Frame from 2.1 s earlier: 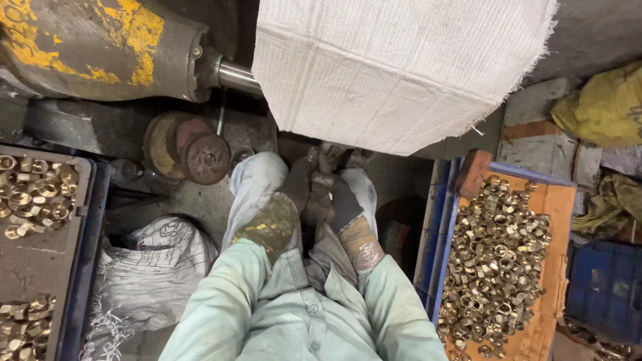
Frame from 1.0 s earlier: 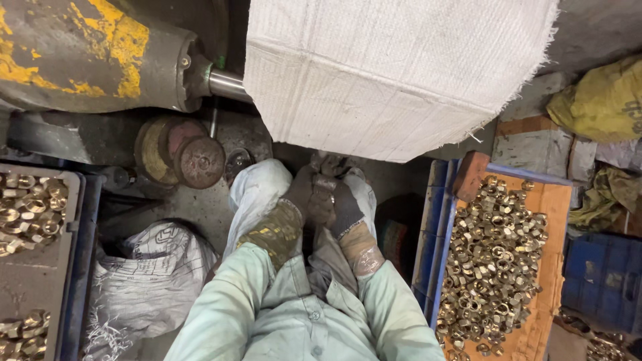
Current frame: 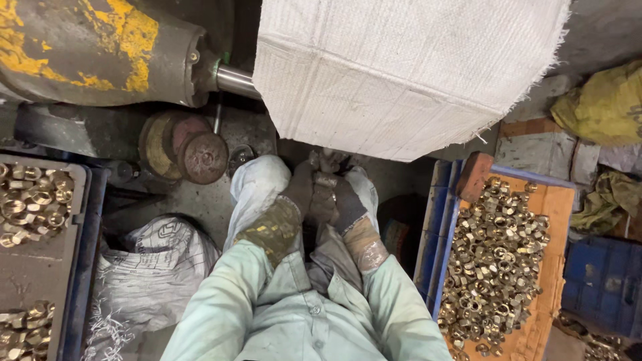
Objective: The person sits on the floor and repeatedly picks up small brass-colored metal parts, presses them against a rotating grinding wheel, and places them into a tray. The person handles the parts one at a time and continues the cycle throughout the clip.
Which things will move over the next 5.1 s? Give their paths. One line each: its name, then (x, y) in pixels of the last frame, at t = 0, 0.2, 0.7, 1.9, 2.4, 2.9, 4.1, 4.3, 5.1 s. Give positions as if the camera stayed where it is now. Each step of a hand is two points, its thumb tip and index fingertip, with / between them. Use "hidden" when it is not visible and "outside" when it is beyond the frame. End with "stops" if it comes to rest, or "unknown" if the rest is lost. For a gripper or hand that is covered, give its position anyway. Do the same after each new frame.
cylindrical holding rod: (327, 166) (324, 168) (326, 166) (332, 169) (330, 169) (324, 171) (309, 278) (310, 275) (329, 178)
left hand: (318, 160)/(321, 175) (313, 155)/(325, 165) (314, 155)/(323, 163) (319, 158)/(325, 176) (317, 154)/(327, 170) (317, 164)/(323, 169) (301, 244)/(319, 236) (295, 245)/(316, 238) (317, 157)/(330, 170)
right hand: (324, 178)/(321, 181) (314, 183)/(314, 184) (319, 179)/(320, 180) (321, 179)/(319, 183) (323, 177)/(330, 186) (325, 178)/(320, 181) (290, 309)/(286, 266) (289, 303)/(292, 269) (322, 185)/(324, 184)

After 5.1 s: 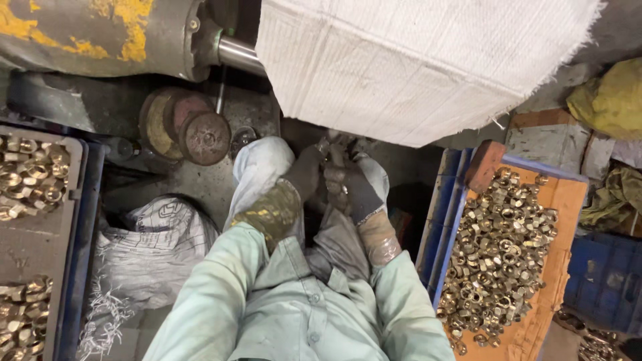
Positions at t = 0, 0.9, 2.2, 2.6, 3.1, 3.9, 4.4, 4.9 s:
cylindrical holding rod: (338, 160) (311, 249) (267, 252) (221, 250) (225, 229) (301, 239) (315, 242) (335, 247)
brass hex nut: hidden (305, 225) (244, 230) hidden hidden hidden hidden hidden
brass hex nut: hidden hidden hidden hidden hidden (257, 209) (291, 213) (309, 210)
left hand: (326, 141)/(338, 155) (298, 220)/(317, 213) (243, 241)/(255, 205) (113, 250)/(107, 239) outside (262, 217)/(264, 179) (295, 220)/(299, 175) (323, 242)/(351, 201)
right hand: (332, 167)/(333, 166) (299, 280)/(294, 251) (268, 284)/(255, 260) (231, 275)/(224, 261) (234, 250)/(229, 241) (297, 272)/(288, 249) (312, 273)/(315, 255) (338, 272)/(329, 236)

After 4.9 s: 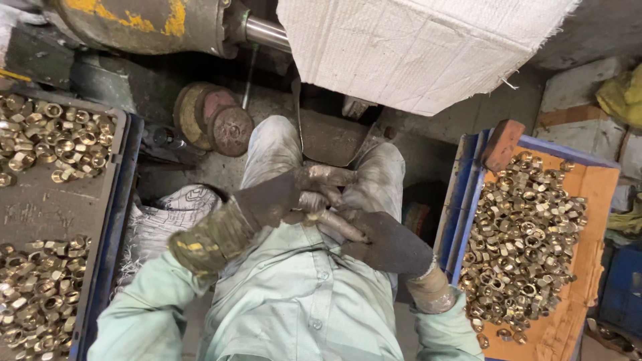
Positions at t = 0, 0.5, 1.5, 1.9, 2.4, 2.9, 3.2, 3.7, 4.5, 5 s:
cylindrical holding rod: (340, 226) (343, 208) (336, 224) (345, 200) (332, 181) (341, 182) (339, 190) (352, 180) (350, 168) (347, 133)
reddish-brown polishing compound bar: (503, 144) (503, 144) (500, 136) (413, 160) (343, 140) (359, 141) (452, 143) (504, 148) stops
brass hex nut: (316, 188) (335, 186) (338, 199) (339, 170) (321, 156) (334, 156) (334, 165) (339, 155) (352, 143) hidden
brass hex nut: hidden hidden (320, 208) (323, 181) (310, 173) (319, 171) (319, 176) (326, 169) (330, 162) hidden
left hand: (326, 212)/(355, 177) (334, 180)/(354, 171) (337, 193)/(352, 192) (339, 180)/(351, 155) (319, 142)/(327, 143) (332, 151)/(341, 148) (332, 155)/(347, 155) (340, 164)/(351, 141) (345, 141)/(350, 149) (337, 124)/(343, 138)
right hand: (342, 250)/(335, 215) (331, 229)/(333, 198) (478, 139)/(508, 144) (411, 174)/(414, 156) (333, 152)/(342, 141) (347, 155)/(360, 138) (432, 150)/(466, 141) (429, 154)/(442, 149) (343, 172)/(337, 170) (342, 146)/(344, 153)

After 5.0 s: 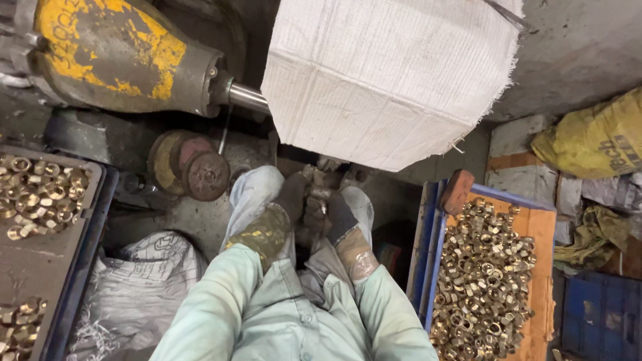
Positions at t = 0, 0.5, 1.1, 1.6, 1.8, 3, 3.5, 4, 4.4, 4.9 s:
left hand: (309, 172)/(315, 185) (315, 179)/(321, 189) (313, 170)/(321, 185) (314, 178)/(324, 192) (314, 170)/(324, 189) (314, 175)/(323, 193) (320, 180)/(323, 193) (317, 173)/(323, 191) (323, 180)/(326, 191) (319, 179)/(331, 189)
right hand: (315, 192)/(317, 199) (320, 190)/(323, 199) (314, 189)/(315, 192) (315, 189)/(313, 190) (315, 195)/(314, 194) (321, 188)/(324, 190) (325, 190)/(327, 194) (320, 192)/(322, 196) (333, 189)/(327, 192) (326, 190)/(329, 198)

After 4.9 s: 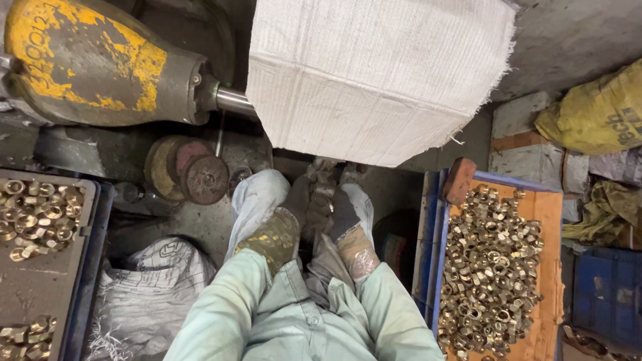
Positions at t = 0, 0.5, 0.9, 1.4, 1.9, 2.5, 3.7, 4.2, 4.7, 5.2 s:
cylindrical holding rod: (324, 178) (322, 175) (322, 177) (324, 180) (323, 214) (322, 202) (315, 264) (315, 263) (321, 182) (320, 216)
brass hex nut: hidden hidden hidden hidden (320, 188) (319, 179) (311, 239) (313, 236) (314, 211) (315, 191)
left hand: (313, 173)/(325, 183) (306, 167)/(315, 184) (311, 172)/(321, 185) (314, 175)/(316, 193) (309, 188)/(324, 192) (305, 178)/(323, 186) (302, 238)/(322, 227) (300, 238)/(321, 225) (308, 168)/(324, 176) (309, 191)/(318, 200)
right hand: (320, 185)/(324, 193) (310, 185)/(314, 186) (315, 186)/(312, 178) (319, 189)/(325, 194) (320, 212)/(306, 216) (314, 205)/(309, 199) (297, 295)/(292, 262) (294, 286)/(300, 257) (311, 193)/(315, 201) (308, 232)/(302, 204)

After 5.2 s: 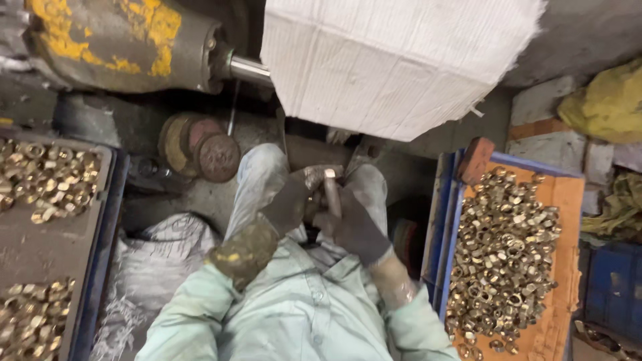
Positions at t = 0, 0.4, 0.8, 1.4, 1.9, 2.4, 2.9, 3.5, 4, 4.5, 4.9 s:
cylindrical holding rod: (333, 198) (322, 246) (316, 248) (318, 248) (331, 167) (330, 161) (327, 172) (330, 163) stops
brass hex nut: (329, 173) (319, 220) (312, 222) (315, 221) hidden hidden hidden hidden hidden hidden hidden
left hand: (323, 173)/(332, 182) (310, 216)/(330, 207) (300, 221)/(323, 210) (305, 217)/(326, 208) (320, 152)/(333, 159) (319, 160)/(329, 165) (314, 152)/(325, 169) (318, 158)/(330, 156) (315, 150)/(330, 164) (316, 152)/(327, 160) (318, 159)/(328, 170)
right hand: (321, 213)/(316, 186) (305, 267)/(317, 213) (301, 271)/(314, 218) (299, 269)/(311, 218) (325, 177)/(325, 180) (328, 172)/(324, 166) (319, 176)/(319, 170) (323, 173)/(318, 159) (317, 165)/(319, 160) (324, 166)/(321, 163) (321, 169)/(319, 162)

